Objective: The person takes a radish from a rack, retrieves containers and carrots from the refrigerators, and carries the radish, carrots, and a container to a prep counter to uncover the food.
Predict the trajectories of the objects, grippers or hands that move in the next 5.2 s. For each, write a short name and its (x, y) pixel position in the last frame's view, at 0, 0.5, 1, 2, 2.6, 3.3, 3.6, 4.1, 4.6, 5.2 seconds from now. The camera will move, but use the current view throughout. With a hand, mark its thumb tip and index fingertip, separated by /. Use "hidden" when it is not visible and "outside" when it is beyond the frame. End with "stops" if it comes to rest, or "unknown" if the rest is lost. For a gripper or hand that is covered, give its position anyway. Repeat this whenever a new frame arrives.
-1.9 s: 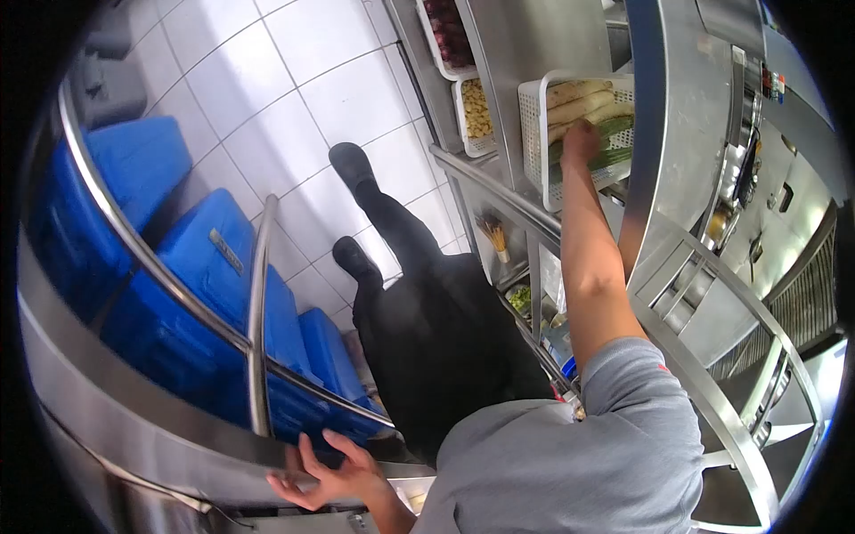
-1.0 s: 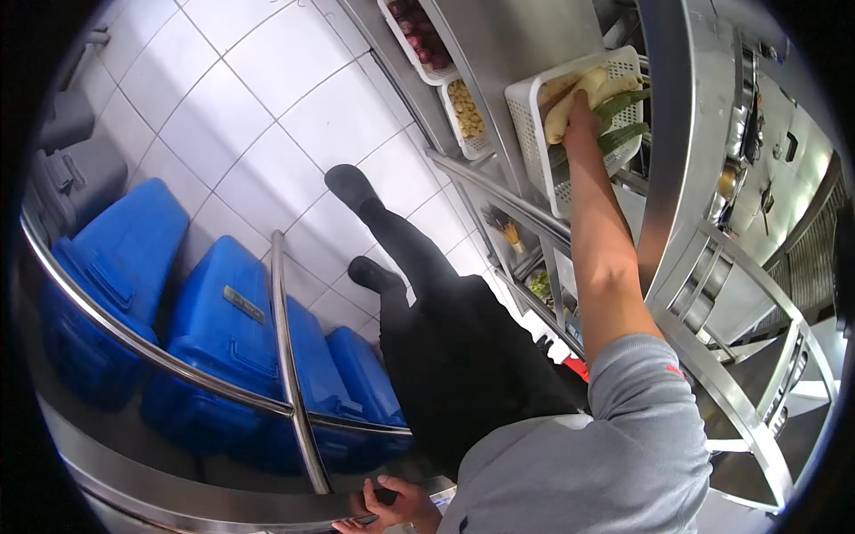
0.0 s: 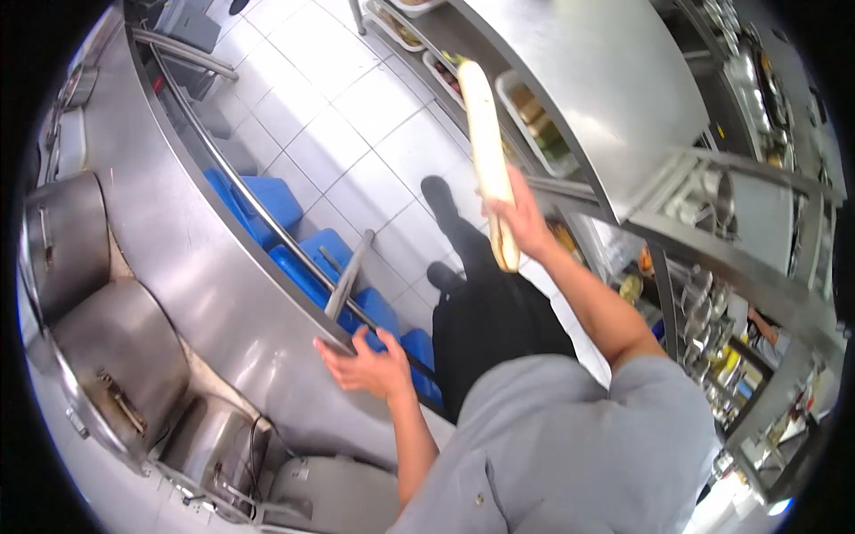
long white radish: (489, 160) (595, 79) (629, 67) (618, 71) stops
left hand: (374, 332)/(364, 332) (380, 340)/(367, 338) (329, 201)/(320, 195) (196, 36)/(197, 42) unknown
right hand: (491, 207)/(492, 172) (609, 107)/(601, 82) (621, 87)/(649, 77) outside unknown

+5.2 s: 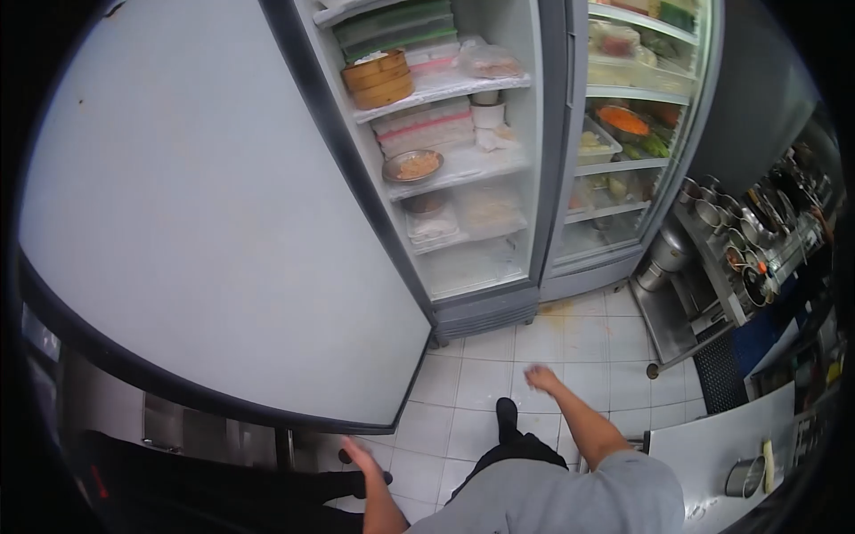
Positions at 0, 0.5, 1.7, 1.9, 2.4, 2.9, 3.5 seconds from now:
gray refrigerator door: (214, 240) (292, 247) stops
round metal plate of food: (413, 166) (413, 166) (501, 177) (496, 178) hidden hidden hidden
left hand: (343, 439)/(344, 437) (443, 482)/(440, 481) (436, 403)/(436, 408) (425, 317)/(423, 322) (394, 134)/(374, 135) (391, 125)/(376, 124) (394, 121)/(372, 126)
right hand: (523, 374)/(528, 376) (416, 186)/(428, 168) (496, 182)/(504, 174) (507, 188)/(512, 179) (477, 118)/(484, 107) (453, 108)/(466, 86) (452, 108)/(459, 98)

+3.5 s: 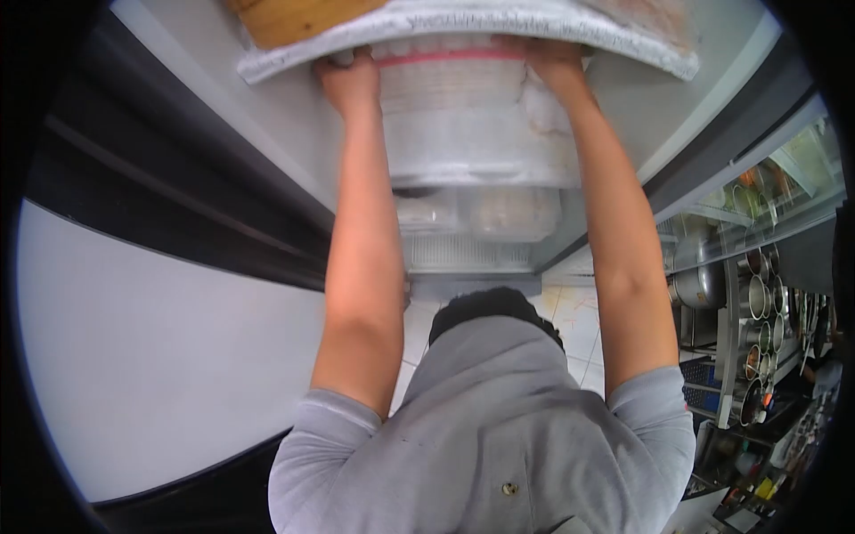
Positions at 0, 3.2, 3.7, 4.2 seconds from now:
green-lidded container: (448, 44) hidden hidden (491, 91)

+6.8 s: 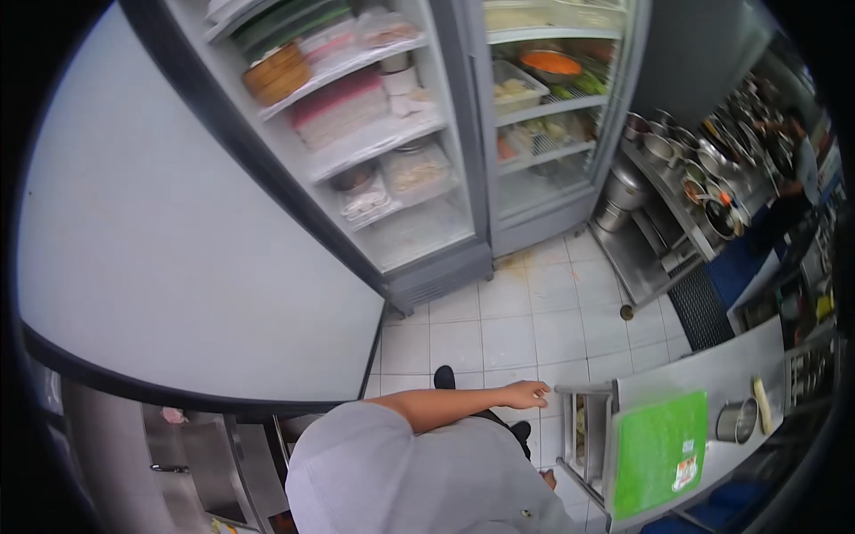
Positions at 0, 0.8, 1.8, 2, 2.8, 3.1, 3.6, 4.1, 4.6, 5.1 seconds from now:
pink-lidded container: (337, 99) (299, 101) (316, 98) (319, 99) (319, 106) (317, 130) (420, 241) (601, 414) (658, 453) (653, 414)
left hand: (549, 408)/(553, 393) (334, 251)/(338, 248) (301, 106)/(308, 106) (304, 103)/(313, 99) (312, 127)/(318, 127) (325, 179)/(322, 171) (374, 290)/(391, 275) (542, 411)/(556, 402) (614, 459)/(605, 465) (537, 351)/(533, 355)
right hand: (560, 467)/(547, 468) (330, 113)/(330, 101) (325, 94)/(328, 88) (327, 99)/(328, 94) (375, 80)/(372, 84) (372, 119)/(374, 121) (466, 281)/(481, 275) (601, 477)/(603, 464) (650, 506)/(648, 508) (667, 352)/(674, 344)

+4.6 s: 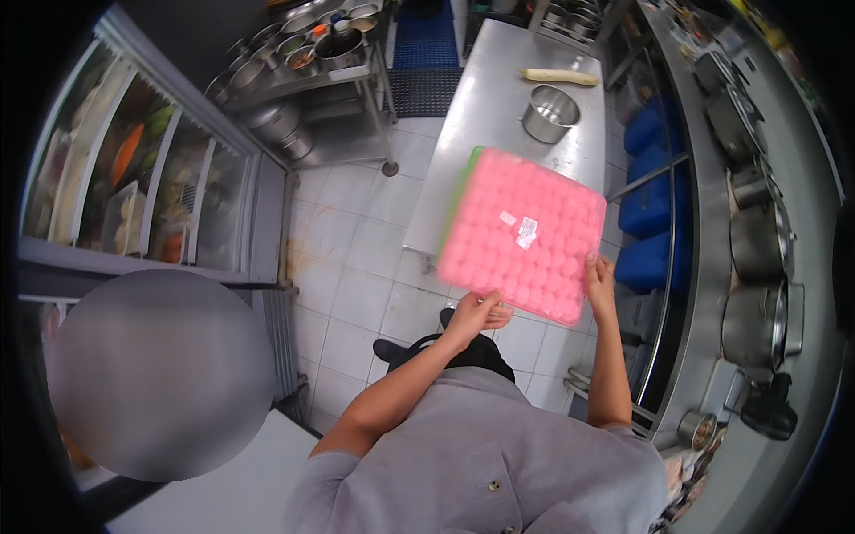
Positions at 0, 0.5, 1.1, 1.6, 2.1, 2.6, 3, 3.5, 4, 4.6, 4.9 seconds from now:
pink-lidded container: (524, 235) (226, 297) stops
clear lidded food container: (113, 391) (113, 391) (108, 397) (114, 398) (112, 372) (137, 395) (170, 371) (243, 313) (245, 319) (284, 304) (210, 344)
left hand: (495, 292)/(500, 298) (336, 326)/(343, 327) (191, 441)/(192, 434) (119, 416)/(122, 407) (110, 404)/(109, 397) (156, 427)/(152, 421) (204, 429)/(194, 415) (212, 391)/(216, 367) (215, 359)/(227, 351) (216, 363)/(225, 367) (177, 363)/(182, 362)
right hand: (588, 259)/(592, 256) (377, 206)/(378, 189) (113, 402)/(106, 398) (104, 398)/(97, 393) (87, 342)/(88, 338) (109, 356)/(118, 350) (153, 330)/(161, 327) (238, 315)/(251, 304) (276, 338)/(285, 332) (302, 328)/(322, 319) (151, 324)/(153, 320)

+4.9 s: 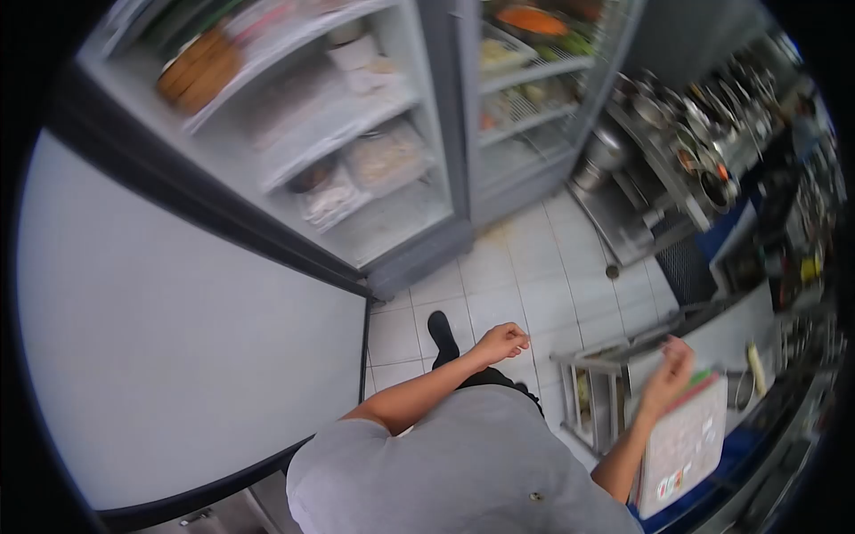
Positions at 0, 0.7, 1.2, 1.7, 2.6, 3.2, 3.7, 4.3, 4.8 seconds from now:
clear lidded food container: (684, 447) (684, 447) (684, 447) (684, 447) (684, 447) (684, 447) (684, 447) (683, 470) (683, 466)
clear lidded food container: (301, 109) (275, 113) (281, 101) (300, 100) (530, 306) hidden hidden outside outside
left hand: (527, 340)/(526, 342) (315, 276)/(322, 272) (259, 106)/(271, 104) (276, 132)/(279, 131) (386, 344)/(426, 299) (656, 510)/(670, 488) (663, 444)/(660, 425) (670, 437)/(657, 428) (671, 428)/(653, 422)
right hand: (675, 353)/(674, 348) (279, 123)/(275, 112) (275, 101)/(275, 91) (362, 59)/(364, 65) (554, 393)/(563, 340) outside outside outside outside

